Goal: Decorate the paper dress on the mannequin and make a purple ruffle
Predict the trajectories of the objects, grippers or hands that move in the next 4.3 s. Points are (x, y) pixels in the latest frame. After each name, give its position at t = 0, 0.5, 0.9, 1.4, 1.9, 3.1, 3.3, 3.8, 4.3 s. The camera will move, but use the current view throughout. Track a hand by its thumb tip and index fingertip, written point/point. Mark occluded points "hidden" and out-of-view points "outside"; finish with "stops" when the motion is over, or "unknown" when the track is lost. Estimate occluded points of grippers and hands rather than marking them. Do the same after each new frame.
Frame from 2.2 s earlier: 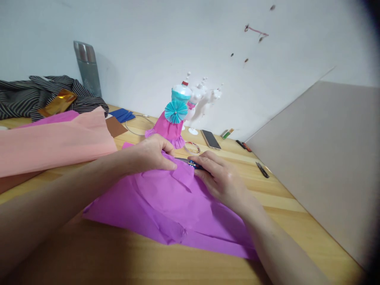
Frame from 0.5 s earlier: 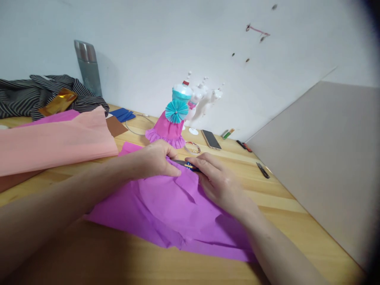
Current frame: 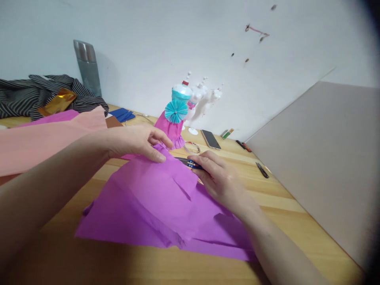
left hand: (166, 162)/(171, 150) (166, 155)/(163, 150) (167, 149)/(157, 153) (169, 159)/(166, 159) (169, 156)/(166, 158) (171, 158)/(167, 160) (171, 159)/(168, 162) (173, 160)/(167, 162) (174, 161)/(167, 164)
right hand: (193, 168)/(186, 162) (195, 166)/(187, 161) (196, 165)/(187, 160) (195, 165)/(187, 161) (201, 163)/(188, 158) (198, 164)/(187, 158) stops

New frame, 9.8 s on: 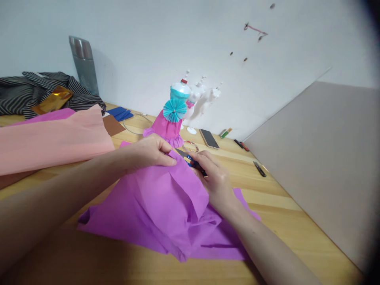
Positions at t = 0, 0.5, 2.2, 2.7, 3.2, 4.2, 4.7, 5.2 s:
large purple crepe paper sheet: (164, 211) (165, 212) (191, 219) (185, 225) (179, 232) hidden hidden (153, 179)
purple crepe paper strip: hidden hidden (241, 146) (248, 155) (240, 158) (254, 171) (290, 141) (283, 139)
blue thread snips: (189, 160) (188, 160) (266, 141) (276, 138) (266, 140) (284, 136) (335, 133) (324, 134)
left hand: (176, 165)/(174, 168) (175, 166)/(173, 169) (170, 250)/(182, 213) unknown
right hand: (190, 165)/(182, 155) (190, 165)/(182, 156) (249, 152)/(249, 143) (258, 150)/(259, 141) (252, 151)/(251, 146) (265, 150)/(266, 139) (303, 147)/(305, 136) (295, 149)/(301, 136)

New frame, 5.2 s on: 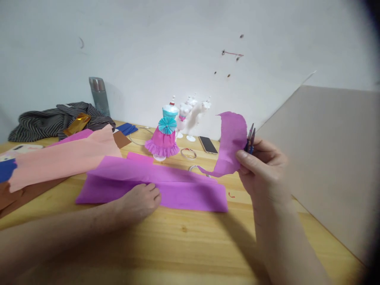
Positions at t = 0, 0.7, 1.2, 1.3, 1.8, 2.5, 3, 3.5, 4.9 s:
large purple crepe paper sheet: (154, 182) (155, 171) (150, 173) (148, 173) (132, 186) (113, 202) (85, 182) (57, 161) (75, 154)
purple crepe paper strip: (230, 146) (230, 147) (251, 137) (247, 133) (240, 142) (228, 150) (222, 154) (200, 162) (150, 206)
blue thread snips: (250, 142) (251, 142) (275, 137) (268, 138) (264, 139) (252, 140) (244, 140) (213, 146) (173, 178)
left hand: (150, 202)/(153, 205) (153, 183)/(157, 187) unknown
right hand: (236, 153)/(240, 144) (235, 152)/(239, 144) (249, 149)/(258, 145) (245, 150)/(253, 142) (242, 149)/(251, 141) (233, 151)/(241, 143) (228, 151)/(237, 142) (205, 154)/(207, 152) (170, 185)/(174, 184)

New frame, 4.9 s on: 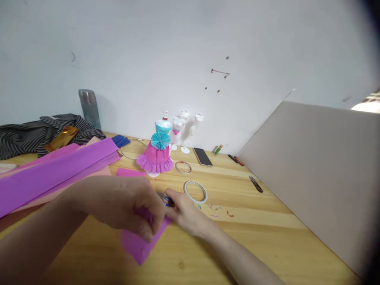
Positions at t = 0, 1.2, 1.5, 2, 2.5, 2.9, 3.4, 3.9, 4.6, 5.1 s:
purple crepe paper strip: (140, 244) (169, 123) (173, 122) (171, 205) (154, 284) outside outside stops
blue thread snips: (167, 200) (199, 107) (200, 109) (217, 182) (164, 209) (161, 216) stops
white tape roll: (195, 192) (195, 192) (195, 192) (195, 192) (195, 192) (191, 190) (189, 191) (175, 203) (162, 217) (162, 213)
left hand: (151, 239)/(148, 247) (153, 120)/(147, 120) (157, 119)/(151, 119) (132, 191)/(135, 196) (137, 234)/(136, 239) (146, 227)/(141, 230) (147, 226)/(141, 229) (154, 213)/(143, 225) (153, 208)/(161, 205) (157, 211)/(159, 212)
right hand: (165, 209)/(168, 208) (186, 120)/(186, 120) (189, 119)/(186, 119) (203, 195)/(194, 201) (157, 220)/(157, 198) (188, 196)/(191, 197) (193, 198)/(195, 201) (178, 203)/(184, 203) (168, 219)/(172, 221) (167, 219)/(171, 223)

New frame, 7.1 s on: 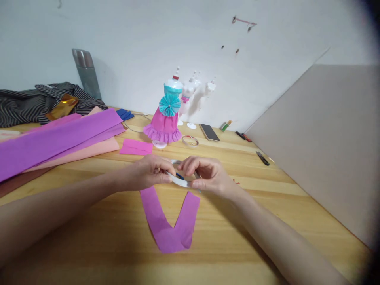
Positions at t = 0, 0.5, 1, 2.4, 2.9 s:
white tape roll: (181, 173) (175, 152) (172, 152) (172, 153) (170, 150)
left hand: (172, 178)/(172, 184) (165, 161)/(166, 166) (164, 160)/(164, 165) (164, 162)/(163, 166) (162, 159)/(162, 163)
right hand: (193, 185)/(190, 180) (199, 159)/(190, 167) (202, 152)/(216, 160) (221, 162)/(218, 165) (183, 170)/(176, 165)

